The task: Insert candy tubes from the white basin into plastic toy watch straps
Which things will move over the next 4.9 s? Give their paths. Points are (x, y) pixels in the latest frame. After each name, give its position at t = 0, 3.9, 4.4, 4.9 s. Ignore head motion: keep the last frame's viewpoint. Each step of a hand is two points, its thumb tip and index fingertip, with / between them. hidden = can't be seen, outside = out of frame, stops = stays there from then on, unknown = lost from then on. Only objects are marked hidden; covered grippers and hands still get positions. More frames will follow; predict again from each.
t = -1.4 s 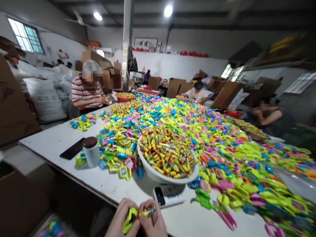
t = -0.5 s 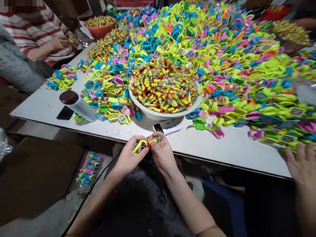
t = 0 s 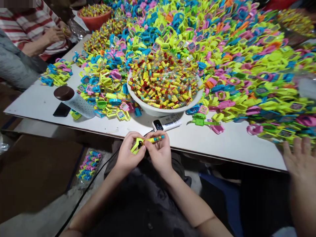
left hand: (143, 145)/(142, 139) (131, 161)/(137, 155) (133, 167)/(141, 167) (152, 181)/(156, 181)

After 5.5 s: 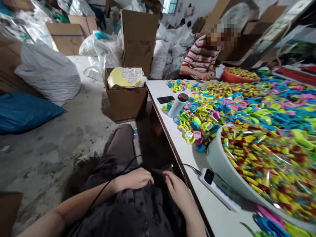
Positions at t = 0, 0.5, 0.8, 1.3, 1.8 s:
left hand: (149, 181)/(154, 186) (132, 173)/(137, 175) (136, 175)/(141, 177) (136, 176)/(141, 179) (137, 177)/(142, 179)
right hand: (167, 176)/(162, 173) (177, 146)/(174, 142) (177, 144)/(180, 137) (179, 144)/(180, 138) (180, 144)/(179, 140)

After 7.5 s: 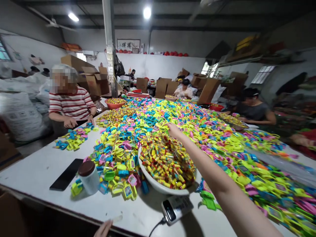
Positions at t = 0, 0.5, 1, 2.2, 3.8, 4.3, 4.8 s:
lime green toy watch: hidden hidden (147, 134) (129, 236) hidden hidden outside
right hand: (170, 130)/(164, 125) (159, 130)/(161, 129) (160, 141)/(149, 141) outside/(148, 230) unknown

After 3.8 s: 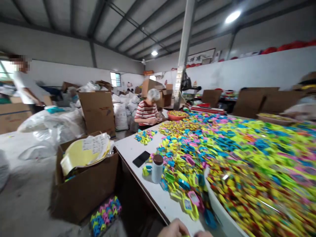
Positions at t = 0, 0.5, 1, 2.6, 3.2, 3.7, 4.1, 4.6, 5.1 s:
lime green toy watch: hidden hidden hidden hidden hidden hidden (235, 152) (251, 185) (248, 179)

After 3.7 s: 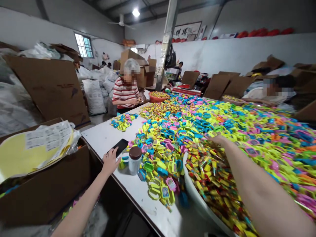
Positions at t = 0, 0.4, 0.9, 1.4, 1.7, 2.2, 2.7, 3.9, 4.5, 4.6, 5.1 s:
lime green toy watch: hidden (213, 135) (227, 171) (227, 168) (159, 216) outside outside outside outside outside outside
candy tube with yellow label: hidden hidden hidden hidden outside outside outside outside (146, 235) (149, 234) (150, 234)
black smartphone: (118, 147) (118, 147) (118, 147) (118, 147) (118, 147) (118, 147) (118, 147) (118, 145) (104, 148) (105, 147) (115, 151)
left hand: (120, 156)/(117, 147) (108, 179)/(105, 169) outside/(126, 234) outside (117, 230)/(132, 217) outside/(133, 220) outside/(143, 223) (118, 154)/(112, 149) (91, 149)/(104, 141) (96, 144)/(109, 141) (120, 143)/(125, 147)
right hand: (207, 134)/(216, 138) (215, 129)/(219, 131) (225, 180)/(223, 180) (225, 176)/(224, 174) outside outside outside outside (142, 229)/(137, 236) (144, 231)/outside (145, 232)/outside

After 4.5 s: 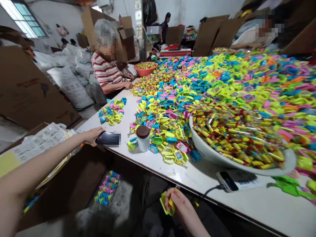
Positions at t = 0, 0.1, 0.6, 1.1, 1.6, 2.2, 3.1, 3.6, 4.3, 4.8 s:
lime green toy watch: (167, 203) (168, 200) (168, 199) (165, 211) (170, 218) (182, 210) (215, 196) (215, 206) (221, 231) outside
candy tube with yellow label: (175, 192) (177, 191) (178, 191) (174, 201) (179, 207) (194, 202) outside (267, 235) outside outside
black smartphone: (108, 138) (110, 137) (121, 137) stops
left hand: (96, 143)/(106, 132) (99, 137)/(111, 130) (122, 129)/(129, 130) (121, 129)/(122, 127) (121, 139)/(118, 138) (135, 188)/(135, 189) (217, 199)/(209, 179) (217, 216)/(222, 190) (225, 233)/(227, 202) outside/(239, 224)
right hand: (171, 190)/(168, 195) (173, 191)/(169, 196) (174, 190)/(170, 196) (170, 199)/(166, 204) (174, 207)/(169, 209) (187, 197)/(181, 201) outside/(270, 215) outside/(249, 219) outside/(248, 228) outside

